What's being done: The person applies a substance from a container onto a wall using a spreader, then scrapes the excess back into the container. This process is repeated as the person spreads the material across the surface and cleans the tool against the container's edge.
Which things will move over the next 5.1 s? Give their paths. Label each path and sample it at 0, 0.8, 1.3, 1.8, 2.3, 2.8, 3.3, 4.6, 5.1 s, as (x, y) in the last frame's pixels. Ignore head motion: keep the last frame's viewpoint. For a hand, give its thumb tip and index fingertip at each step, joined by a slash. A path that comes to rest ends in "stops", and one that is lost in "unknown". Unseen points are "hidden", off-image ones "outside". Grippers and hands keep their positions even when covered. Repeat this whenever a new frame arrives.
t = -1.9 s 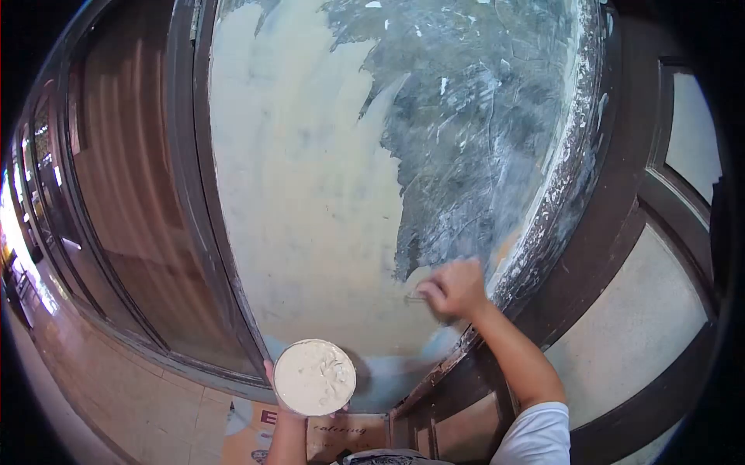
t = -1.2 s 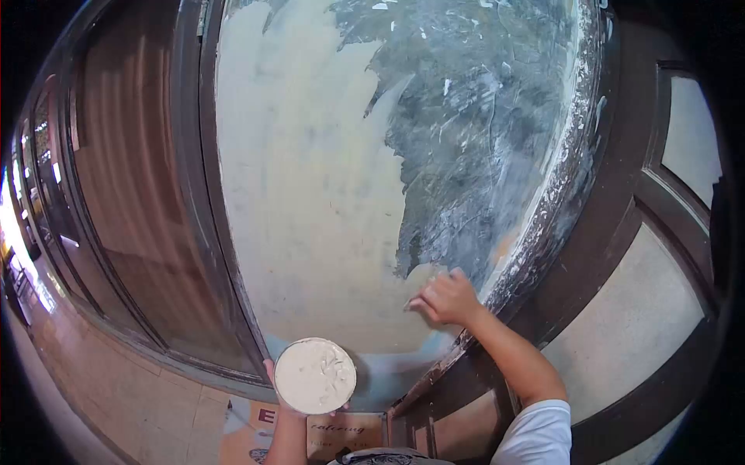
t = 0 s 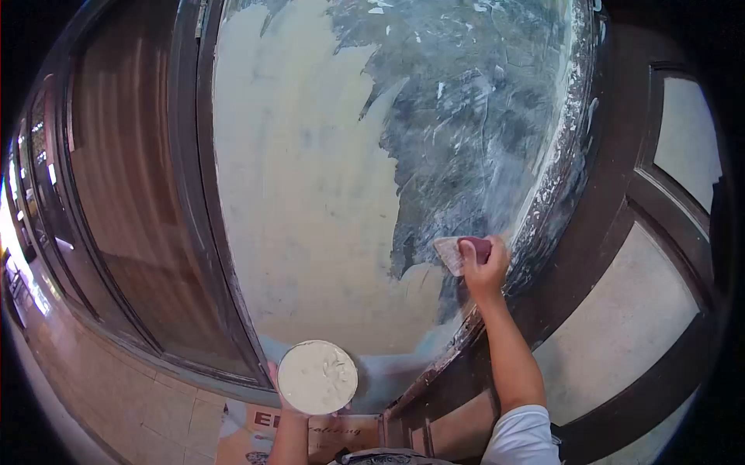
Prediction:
red-handled putty spreader: (459, 252) (425, 296) (462, 254) (440, 285) (437, 270) (458, 255) (441, 279) (438, 306) (488, 233)
right hand: (446, 253)/(458, 258) (425, 293)/(437, 282) (448, 257)/(464, 251) (441, 276)/(456, 258) (425, 288)/(440, 276) (464, 246)/(471, 247) (433, 288)/(445, 279) (440, 308)/(450, 294) (496, 225)/(505, 229)

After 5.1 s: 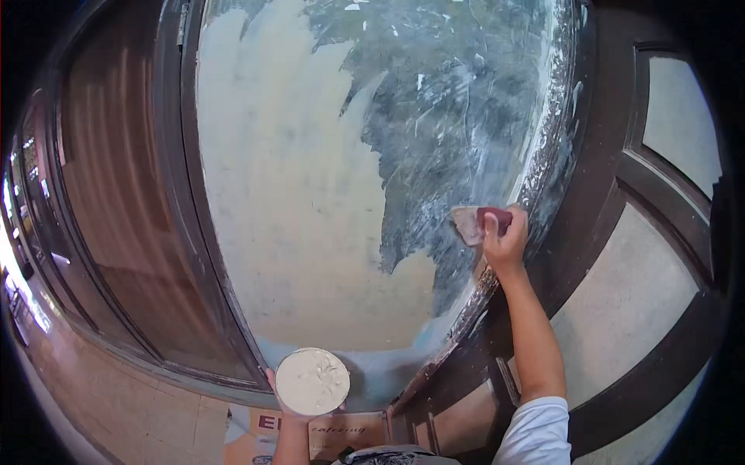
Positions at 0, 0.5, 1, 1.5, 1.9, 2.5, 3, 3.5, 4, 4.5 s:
round tub of putty: (312, 381) (332, 378) (325, 384) (308, 373) (310, 379) (319, 383) (336, 385) (337, 427) (326, 418) (292, 392)
red-handled putty spreader: (477, 222) (426, 285) (392, 363) (373, 372) (383, 390) (380, 400) (387, 407) (408, 386) (427, 282) (403, 255)
left hand: (263, 369)/(310, 353) (282, 362)/(337, 349) (275, 361)/(335, 356) (257, 350)/(326, 352) (256, 353)/(328, 357) (268, 355)/(337, 361) (285, 360)/(354, 365) (278, 408)/(345, 399) (267, 413)/(324, 389) (237, 389)/(289, 363)
right hand: (485, 213)/(495, 217) (429, 263)/(435, 254) (394, 350)/(388, 349) (396, 386)/(378, 379) (404, 407)/(384, 402) (402, 417)/(382, 413) (409, 422)/(391, 417) (425, 393)/(422, 385) (433, 276)/(445, 261) (401, 256)/(412, 239)

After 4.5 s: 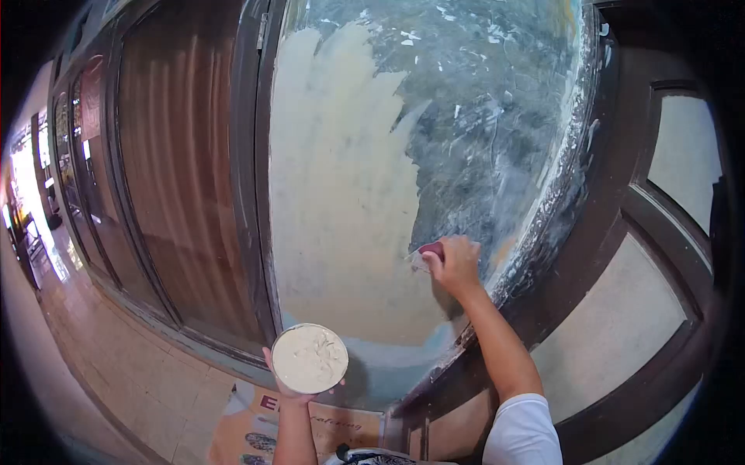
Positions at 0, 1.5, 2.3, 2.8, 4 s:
round tub of putty: (310, 358) (304, 350) (302, 348) (303, 350) (285, 348)
red-handled putty spreader: (427, 255) (423, 253) (413, 269) (436, 237) (419, 253)
left hand: (261, 348)/(313, 332) (258, 338)/(307, 325) (256, 337)/(307, 324) (259, 339)/(308, 327) (240, 340)/(287, 322)
right hand: (425, 255)/(437, 243) (428, 247)/(444, 241) (411, 276)/(422, 265) (438, 230)/(453, 229) (417, 256)/(430, 248)

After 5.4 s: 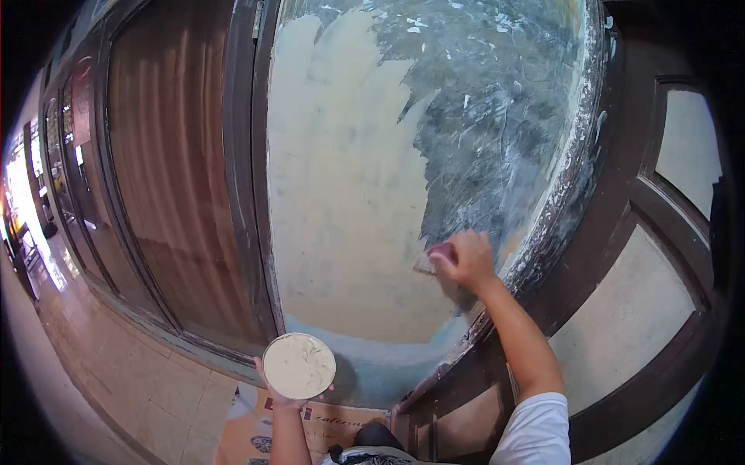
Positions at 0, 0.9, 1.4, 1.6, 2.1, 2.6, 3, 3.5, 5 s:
round tub of putty: (299, 365) (296, 363) (350, 348) (343, 352) (355, 356) (356, 339) (358, 337) (365, 340) (368, 344)
red-handled putty spreader: (434, 258) (439, 239) (391, 335) (401, 343) (400, 343) (408, 334) (405, 341) (411, 344) (403, 352)
left hand: (251, 358)/(298, 339) (248, 356)/(295, 338) (304, 329)/(359, 323) (300, 333)/(351, 327) (313, 336)/(366, 333) (315, 318)/(369, 321) (318, 317)/(375, 323) (328, 317)/(383, 326) (334, 321)/(383, 331)
right hand: (434, 256)/(448, 247) (437, 237)/(452, 230) (381, 322)/(385, 319) (397, 325)/(398, 330) (398, 326)/(401, 330) (418, 327)/(423, 320) (425, 354)/(407, 343) (432, 360)/(411, 349) (422, 363)/(405, 356)

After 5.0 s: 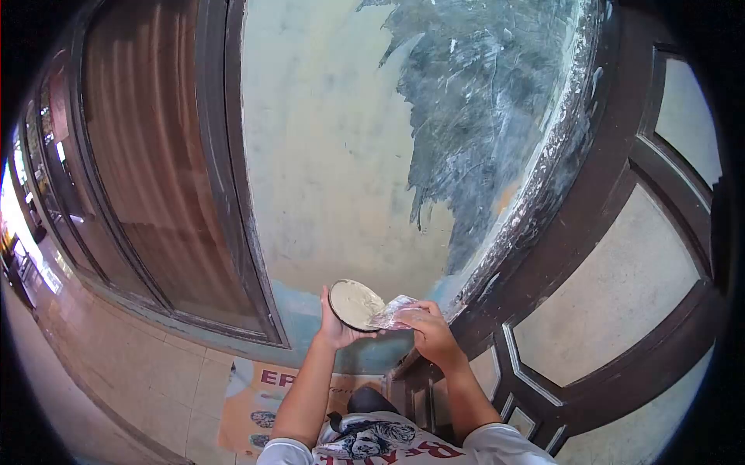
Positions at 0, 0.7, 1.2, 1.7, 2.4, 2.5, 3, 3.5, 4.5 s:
round tub of putty: (357, 307) (338, 319) (318, 314) (310, 316) (312, 320) (311, 319) (308, 320) (307, 318) (312, 321)
red-handled putty spreader: (395, 313) (405, 290) (435, 218) (435, 205) (445, 196) (431, 228) (447, 195) (436, 224) (440, 190)
left hand: (321, 283)/(373, 292) (295, 306)/(344, 295) (274, 305)/(324, 288) (265, 310)/(313, 292) (267, 312)/(313, 294) (267, 313)/(313, 294) (265, 313)/(310, 295) (264, 313)/(310, 292) (270, 314)/(310, 295)
right hand: (415, 325)/(397, 318) (422, 296)/(421, 291) (433, 220)/(447, 203) (435, 202)/(450, 188) (441, 199)/(456, 189) (432, 219)/(446, 207) (443, 191)/(461, 187) (434, 222)/(449, 211) (438, 187)/(458, 182)

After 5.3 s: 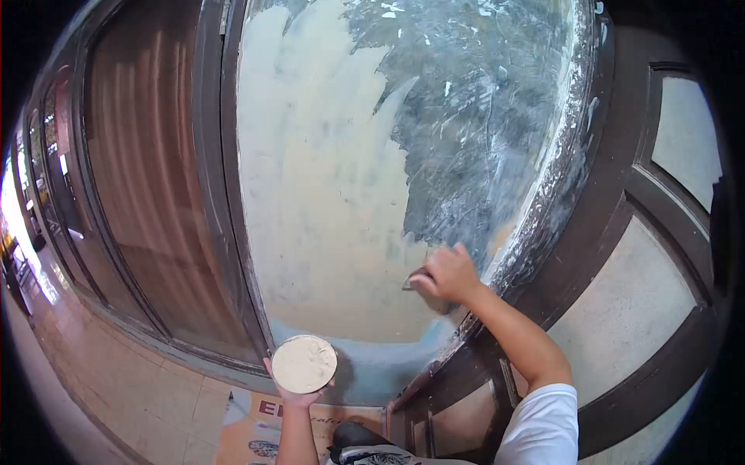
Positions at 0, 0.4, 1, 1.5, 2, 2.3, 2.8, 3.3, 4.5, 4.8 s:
round tub of putty: (304, 364) (304, 364) (301, 366) (298, 369) (299, 373) (301, 372) (302, 376) (318, 384) (377, 395) (351, 375)
red-handled putty spreader: (417, 279) (415, 273) (432, 240) (405, 288) (456, 248) (472, 238) (456, 271) (460, 250) (423, 365) (414, 346)
left hand: (265, 358)/(303, 341) (264, 358)/(302, 341) (258, 356)/(301, 343) (257, 363)/(299, 346) (258, 365)/(301, 350) (260, 366)/(307, 351) (260, 368)/(307, 353) (274, 373)/(322, 359) (332, 372)/(384, 372) (302, 348)/(370, 351)
right hand: (413, 279)/(429, 269) (412, 275)/(424, 267) (441, 230)/(459, 226) (403, 289)/(418, 276) (460, 236)/(480, 234) (461, 240)/(477, 241) (447, 275)/(464, 270) (462, 234)/(471, 232) (434, 359)/(426, 357) (427, 348)/(424, 336)

